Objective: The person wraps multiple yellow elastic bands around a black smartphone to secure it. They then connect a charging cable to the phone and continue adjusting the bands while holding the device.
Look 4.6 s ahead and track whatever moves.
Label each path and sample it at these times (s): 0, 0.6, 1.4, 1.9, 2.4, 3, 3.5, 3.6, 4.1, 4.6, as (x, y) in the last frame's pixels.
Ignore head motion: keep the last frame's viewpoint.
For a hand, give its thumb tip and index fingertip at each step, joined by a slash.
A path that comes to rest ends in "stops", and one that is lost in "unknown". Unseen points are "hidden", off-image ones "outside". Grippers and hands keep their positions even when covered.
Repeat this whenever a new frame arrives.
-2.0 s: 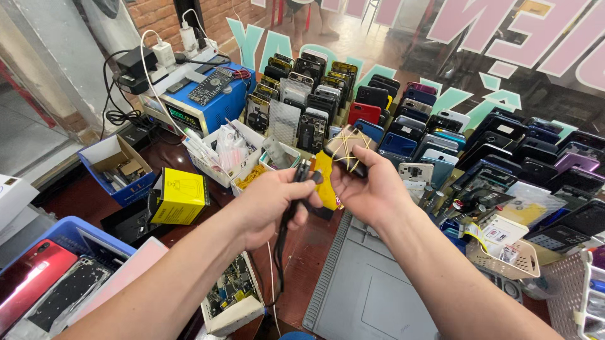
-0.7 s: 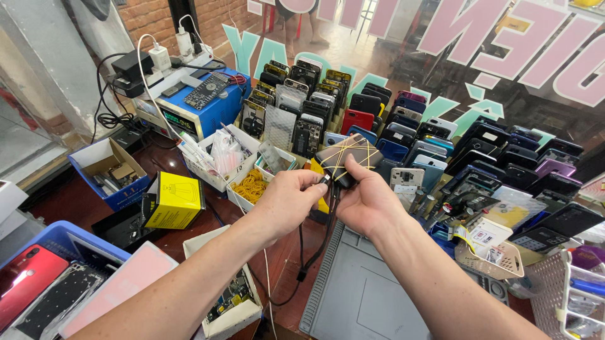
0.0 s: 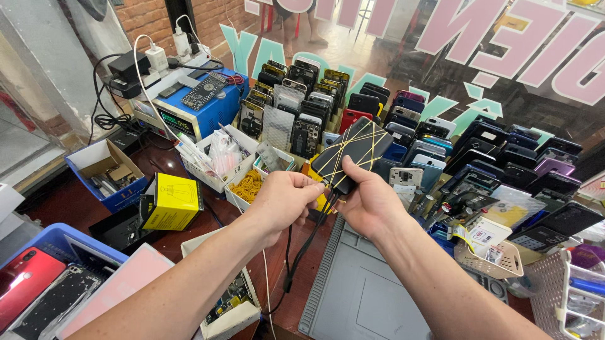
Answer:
black smartphone wrapped in yellow rubber bands: (352, 154) (348, 153) (319, 154) (315, 155) (319, 162) (294, 175) (282, 182) (285, 183) (303, 190) (323, 195)
black multi-head charging cable: (288, 279) (291, 283) (287, 292) (286, 294) (293, 300) (305, 306) (307, 296) (307, 301) (308, 310) (318, 311)
left hand: (323, 185)/(320, 197) (321, 186)/(319, 193) (293, 169)/(298, 178) (287, 169)/(293, 179) (291, 179)/(288, 190) (279, 174)/(281, 175) (271, 174)/(276, 174) (272, 176)/(276, 176) (291, 182)/(292, 182) (311, 183)/(312, 185)
right hand: (348, 156)/(338, 154) (341, 160)/(332, 158) (320, 157)/(311, 159) (317, 158)/(310, 159) (323, 166)/(315, 166) (299, 182)/(290, 183) (293, 188)/(286, 186) (296, 189)/(289, 188) (313, 195)/(307, 195) (336, 198)/(327, 199)

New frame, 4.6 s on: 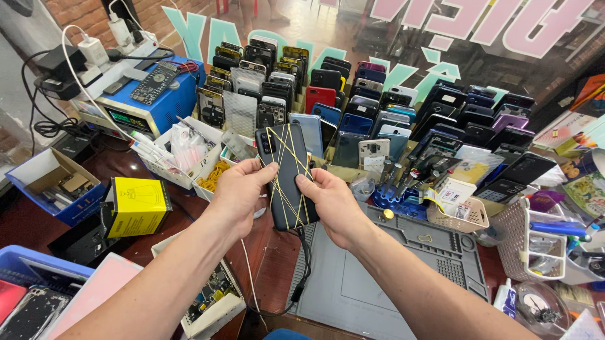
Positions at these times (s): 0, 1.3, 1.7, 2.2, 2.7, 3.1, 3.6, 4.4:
black smartphone wrapped in yellow rubber bands: (287, 176) (246, 159) (252, 153) (267, 148) (271, 166) (266, 171) (268, 175) (246, 143)
black multi-head charging cable: (299, 291) (280, 280) (274, 277) (284, 248) (286, 252) (283, 270) (285, 274) (284, 267)
left hand: (273, 165)/(275, 167) (232, 140)/(238, 135) (249, 146)/(250, 117) (259, 146)/(264, 131) (257, 151)/(263, 141) (249, 146)/(247, 122) (245, 138)/(246, 122) (237, 156)/(243, 151)
right hand: (301, 176)/(292, 179) (250, 166)/(256, 147) (249, 183)/(261, 137) (257, 185)/(285, 131) (273, 129)/(264, 117) (272, 127)/(263, 115) (274, 127)/(265, 117) (282, 152)/(274, 140)

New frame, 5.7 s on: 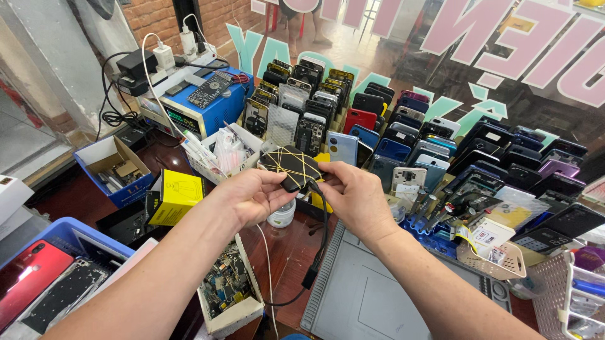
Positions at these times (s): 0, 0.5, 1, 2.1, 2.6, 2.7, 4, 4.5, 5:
black smartphone wrapped in yellow rubber bands: (291, 167) (290, 166) (288, 167) (302, 170) (298, 178) (299, 177) (321, 165) (309, 165) (305, 171)
black multi-head charging cable: (310, 276) (311, 278) (313, 281) (314, 298) (313, 301) (313, 301) (308, 295) stops
left hand: (281, 175)/(286, 172) (282, 177)/(288, 174) (283, 179)/(289, 177) (290, 175)/(290, 179) (282, 174)/(282, 177) (281, 172)/(281, 175) (334, 173)/(301, 127) (326, 160)/(292, 126) (303, 131)/(291, 131)
right hand: (320, 184)/(320, 166) (320, 185)/(320, 169) (328, 173)/(321, 164) (322, 174)/(314, 182) (318, 173)/(308, 179) (319, 172)/(308, 179) (322, 198)/(299, 180) (315, 174)/(295, 171) (325, 158)/(291, 168)

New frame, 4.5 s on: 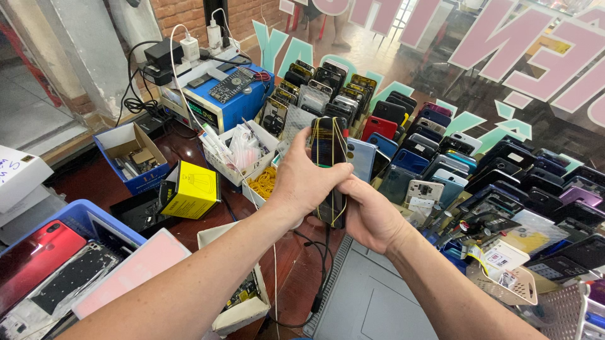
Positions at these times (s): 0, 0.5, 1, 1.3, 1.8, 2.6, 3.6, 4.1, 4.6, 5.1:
black smartphone wrapped in yellow rubber bands: (330, 170) (324, 176) (325, 175) (323, 172) (322, 169) (327, 180) (327, 184) (333, 185) (329, 181) (326, 178)
left hand: (348, 168)/(315, 129) (328, 136)/(313, 134) (326, 140)/(315, 137) (316, 136)/(313, 136) (328, 158)/(320, 136) (336, 176)/(330, 150) (343, 182)/(327, 152) (342, 182)/(332, 155) (342, 181)/(329, 147) (342, 180)/(325, 143)
right hand: (336, 180)/(314, 175) (346, 165)/(311, 172) (340, 169)/(312, 174) (332, 168)/(306, 171) (338, 159)/(317, 161) (336, 147)/(330, 151) (337, 148)/(340, 153) (345, 145)/(340, 133) (343, 165)/(336, 160) (346, 164)/(336, 157)

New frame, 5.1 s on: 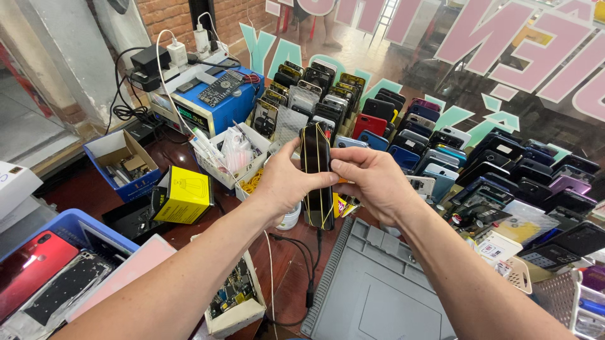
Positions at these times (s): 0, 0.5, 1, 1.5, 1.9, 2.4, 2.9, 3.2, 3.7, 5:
black smartphone wrapped in yellow rubber bands: (317, 177) (309, 169) (307, 166) (301, 171) (309, 168) (307, 171) (306, 173) (308, 178) (310, 174) (328, 173)
black multi-head charging cable: (310, 297) (316, 287) (322, 290) (330, 282) (322, 294) (326, 289) (324, 291) (318, 297) (317, 295) (312, 295)
left hand: (333, 178)/(315, 143) (319, 157)/(305, 142) (292, 133)/(283, 113) (287, 127)/(284, 135) (282, 131)/(291, 120) (285, 130)/(289, 135) (284, 130)/(291, 138) (289, 130)/(297, 135) (286, 132)/(296, 121) (329, 168)/(315, 144)
right hand: (337, 162)/(326, 156) (318, 187)/(322, 158) (313, 188)/(307, 165) (308, 197)/(302, 169) (316, 185)/(308, 169) (313, 189)/(303, 172) (312, 191)/(306, 173) (307, 194)/(309, 173) (309, 190)/(309, 170) (326, 191)/(317, 175)

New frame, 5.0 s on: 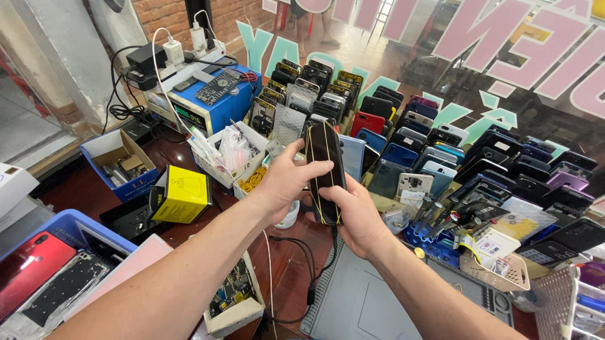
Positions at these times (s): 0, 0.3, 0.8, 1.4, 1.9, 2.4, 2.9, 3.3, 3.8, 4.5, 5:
black smartphone wrapped in yellow rubber bands: (325, 172) (320, 168) (317, 166) (318, 167) (312, 174) (306, 172) (305, 171) (304, 168) stops
left hand: (326, 167)/(312, 142) (331, 169)/(317, 144) (332, 168)/(313, 145) (333, 168)/(312, 144) (293, 151)/(305, 155) (287, 151)/(300, 152) (287, 151)/(296, 149) (286, 151)/(297, 149) (286, 151)/(297, 149) (281, 147)/(290, 145) (282, 148)/(291, 145)
right hand: (323, 190)/(314, 174) (313, 198)/(309, 175) (312, 200)/(310, 174) (312, 200)/(310, 176) (313, 191)/(319, 166) (316, 185)/(326, 154) (316, 185)/(323, 155) (314, 186)/(319, 156) (314, 185)/(317, 153) stops

